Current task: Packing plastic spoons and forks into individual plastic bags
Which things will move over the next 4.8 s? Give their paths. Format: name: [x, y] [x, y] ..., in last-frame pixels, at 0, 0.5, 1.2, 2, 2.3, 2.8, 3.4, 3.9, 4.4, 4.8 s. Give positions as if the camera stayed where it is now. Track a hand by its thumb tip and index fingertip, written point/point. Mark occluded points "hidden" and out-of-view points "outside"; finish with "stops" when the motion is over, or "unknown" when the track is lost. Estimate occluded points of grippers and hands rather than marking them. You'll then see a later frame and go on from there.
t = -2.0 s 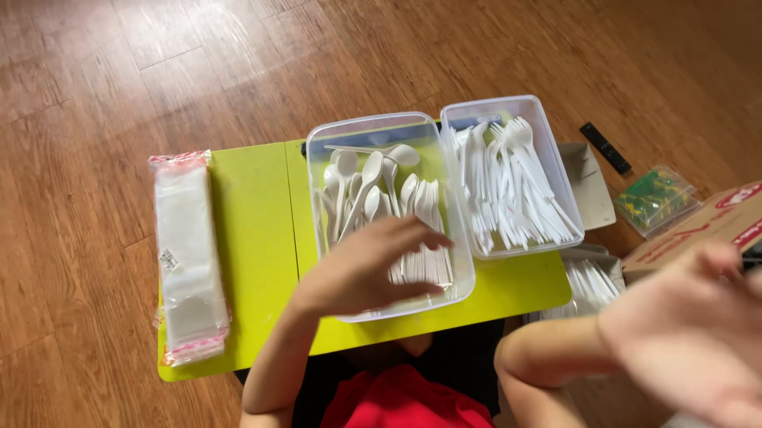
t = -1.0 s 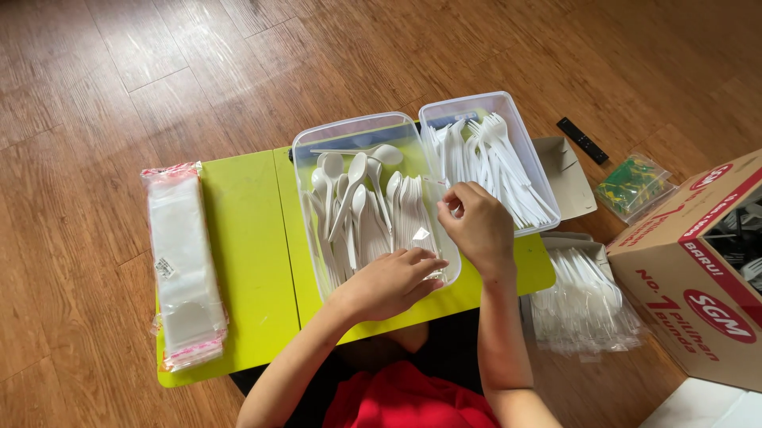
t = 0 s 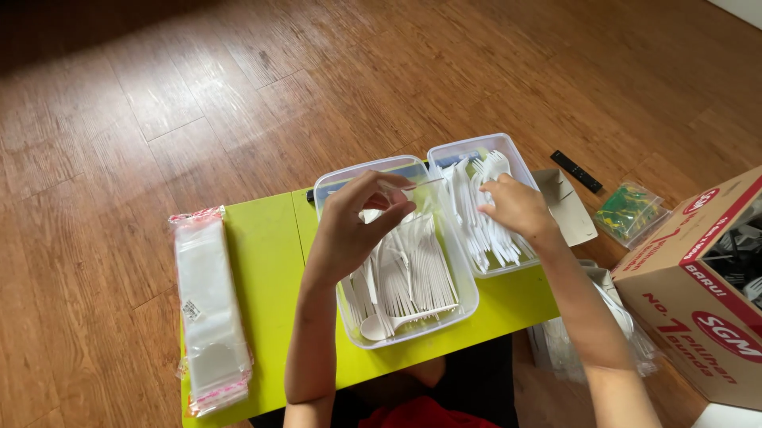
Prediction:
clear plastic bag: [402, 220] [392, 232] [397, 225] [401, 220] [399, 226] [399, 222] [391, 220] [393, 220] [386, 205] [397, 217]
white plastic fork: hidden [508, 188] [511, 144] [494, 131] [491, 132] [481, 136] [486, 134] [462, 138] [486, 131] [493, 128]
left hand: [412, 209]/[407, 195] [402, 212]/[407, 191] [398, 212]/[402, 196] [410, 211]/[413, 197] [408, 210]/[410, 199] [409, 211]/[408, 201] [399, 199]/[393, 191] [401, 194]/[398, 192] [380, 182]/[396, 178] [407, 214]/[412, 184]
right hand: [483, 208]/[483, 194] [517, 196]/[507, 180] [461, 166]/[475, 153] [441, 174]/[461, 155] [441, 173]/[463, 154] [429, 180]/[452, 161] [441, 168]/[462, 154] [420, 180]/[441, 164] [442, 162]/[462, 155] [448, 155]/[470, 149]

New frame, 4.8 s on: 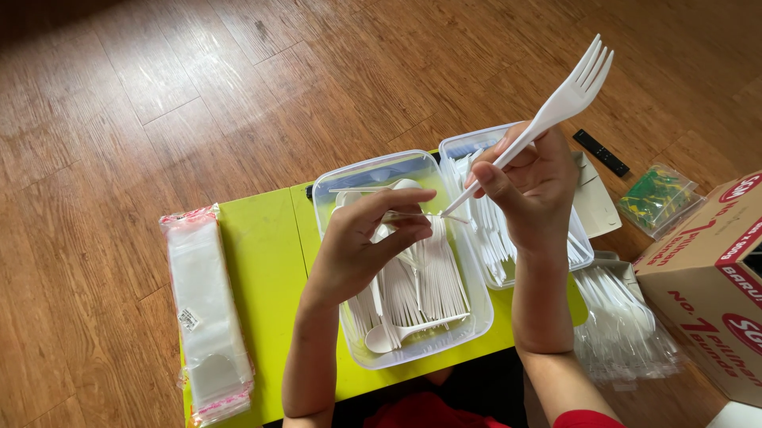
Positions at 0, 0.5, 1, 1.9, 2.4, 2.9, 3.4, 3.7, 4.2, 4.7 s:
clear plastic bag: [414, 238] [414, 241] [412, 239] [407, 235] [401, 232] [395, 232] [371, 231] [350, 215] [355, 214] [356, 219]
white plastic fork: [533, 131] [547, 140] [572, 138] [503, 175] [490, 170] [437, 191] [373, 173] [349, 163] [356, 163] [360, 170]
white plastic spoon: hidden hidden hidden hidden hidden hidden hidden hidden [398, 213] [409, 196]
left hand: [426, 232]/[431, 197] [438, 233]/[431, 213] [435, 233]/[426, 216] [431, 227]/[416, 212] [427, 224]/[423, 217] [419, 210]/[419, 186] [374, 194]/[359, 162] [357, 182]/[335, 147] [363, 185]/[345, 149] [363, 194]/[346, 157]
right hand: [477, 163]/[502, 154] [490, 165]/[517, 155] [497, 165]/[529, 154] [441, 212]/[440, 196] [511, 173]/[521, 120] [450, 179]/[471, 154] [413, 210]/[419, 162] [419, 273]/[384, 249] [408, 255]/[402, 256] [440, 223]/[434, 219]

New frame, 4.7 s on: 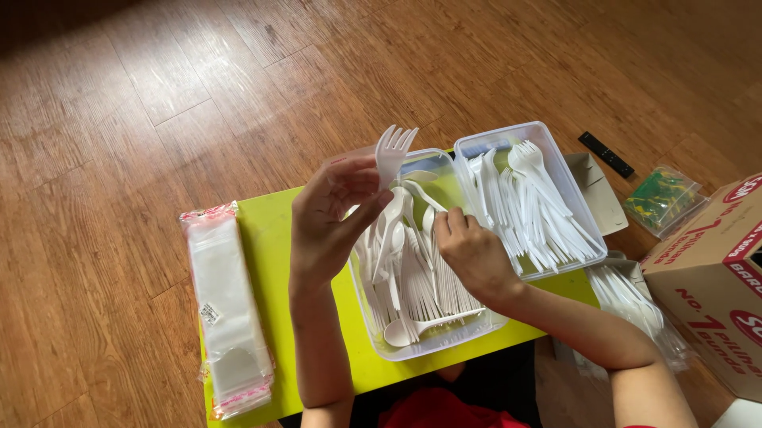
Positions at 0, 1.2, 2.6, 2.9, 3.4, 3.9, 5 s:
clear plastic bag: [383, 220] [383, 234] [434, 237] [438, 238] [432, 247] [435, 246] [427, 247]
white plastic fork: [388, 172] [354, 229] [465, 205] [476, 210] [465, 216] [466, 227] [427, 255]
white plastic spoon: [426, 199] [362, 185] [608, 194] [573, 188] [510, 207] [472, 200] [430, 232]
left hand: [390, 195]/[375, 159] [359, 239]/[334, 215] [461, 228]/[454, 206] [466, 237]/[462, 210] [459, 243]/[460, 219] [457, 241]/[457, 219] [463, 228]/[467, 196]
right hand: [457, 225]/[451, 221] [460, 213]/[458, 204] [703, 176]/[709, 165] [621, 166]/[623, 160] [519, 199]/[523, 185] [480, 201]/[499, 159] [468, 204]/[451, 203]

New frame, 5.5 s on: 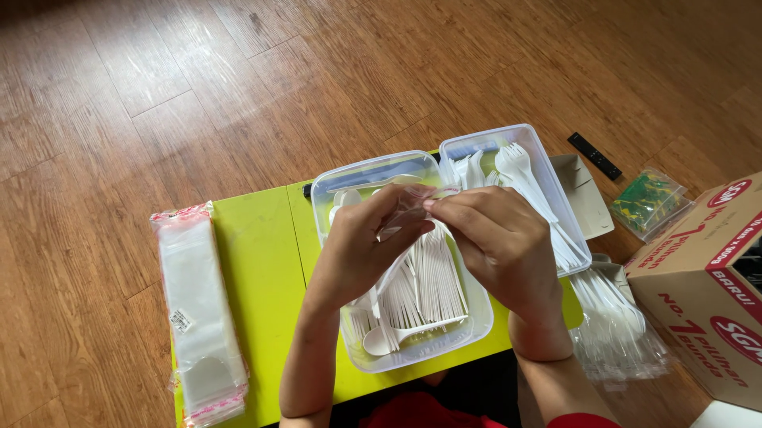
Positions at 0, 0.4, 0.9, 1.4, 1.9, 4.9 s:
clear plastic bag: [401, 244] [397, 232] [403, 242] [408, 248] [423, 243] [292, 243]
white plastic fork: [396, 259] hidden hidden hidden hidden [291, 257]
white plastic spoon: [402, 235] [402, 220] hidden hidden hidden [300, 253]
left hand: [428, 224]/[429, 202] [424, 211]/[435, 185] [419, 211]/[440, 186] [427, 218]/[452, 189] [427, 224]/[459, 194] [176, 362]/[152, 369]
right hand: [442, 206]/[428, 211] [441, 200]/[429, 201] [414, 221]/[416, 214] [419, 231]/[428, 235] [435, 242]/[438, 243] unknown

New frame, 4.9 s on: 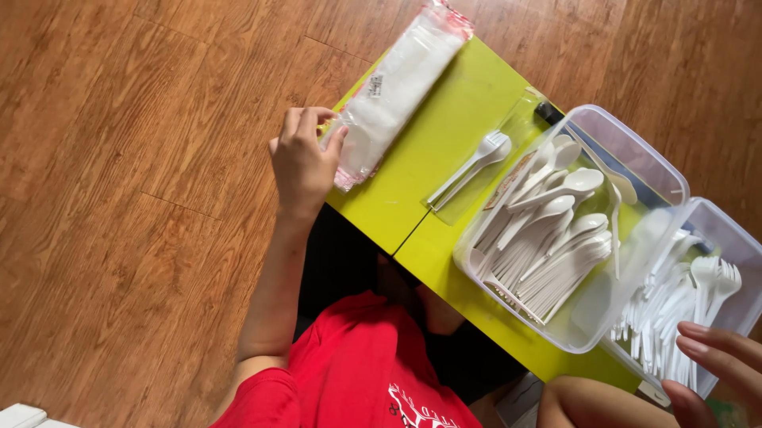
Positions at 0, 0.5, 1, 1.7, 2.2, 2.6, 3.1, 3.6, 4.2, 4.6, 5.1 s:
clear plastic bag: [387, 101] [372, 103] [410, 156] [632, 327] [669, 321] [641, 255] [720, 232] [729, 216] [725, 239] [721, 244] [721, 253]
left hand: [345, 134]/[330, 119] [328, 123]/[317, 119] [404, 130]/[383, 141] [663, 318]/[618, 298] outside outside outside [740, 214]/outside [759, 254]/outside [759, 248]/outside outside

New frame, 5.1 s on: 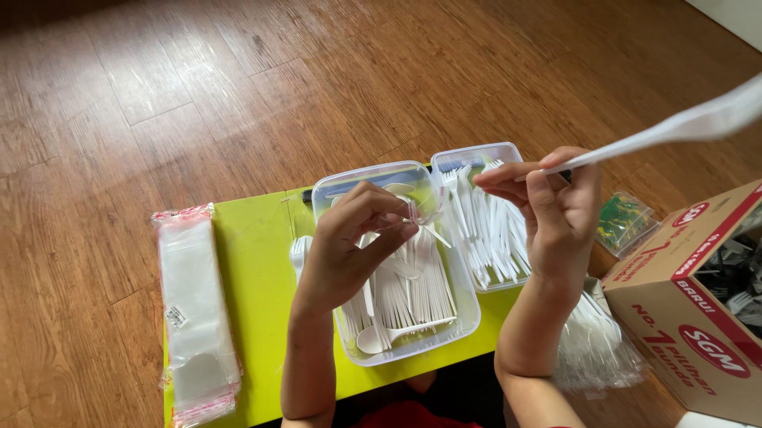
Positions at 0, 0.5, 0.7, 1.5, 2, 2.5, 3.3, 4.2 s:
clear plastic bag: [407, 235] [392, 211] [399, 214] [398, 215] [411, 228] [410, 235] [410, 234] [409, 229]
white plastic fork: [631, 144] [596, 178] [571, 169] [567, 184] [547, 142] [551, 145] [530, 145] [548, 166]
left hand: [412, 227]/[413, 214] [404, 206]/[396, 196] [403, 198]/[398, 190] [413, 207]/[399, 193] [426, 225]/[415, 212] [425, 228]/[413, 229] [431, 234]/[408, 235] [432, 237]/[414, 225]
right hand: [534, 173]/[542, 166] [507, 179]/[496, 169] [508, 181]/[505, 174] [517, 188]/[530, 178] [477, 191]/[497, 159] [492, 185]/[512, 161] [475, 191]/[491, 167] [471, 197]/[506, 177]

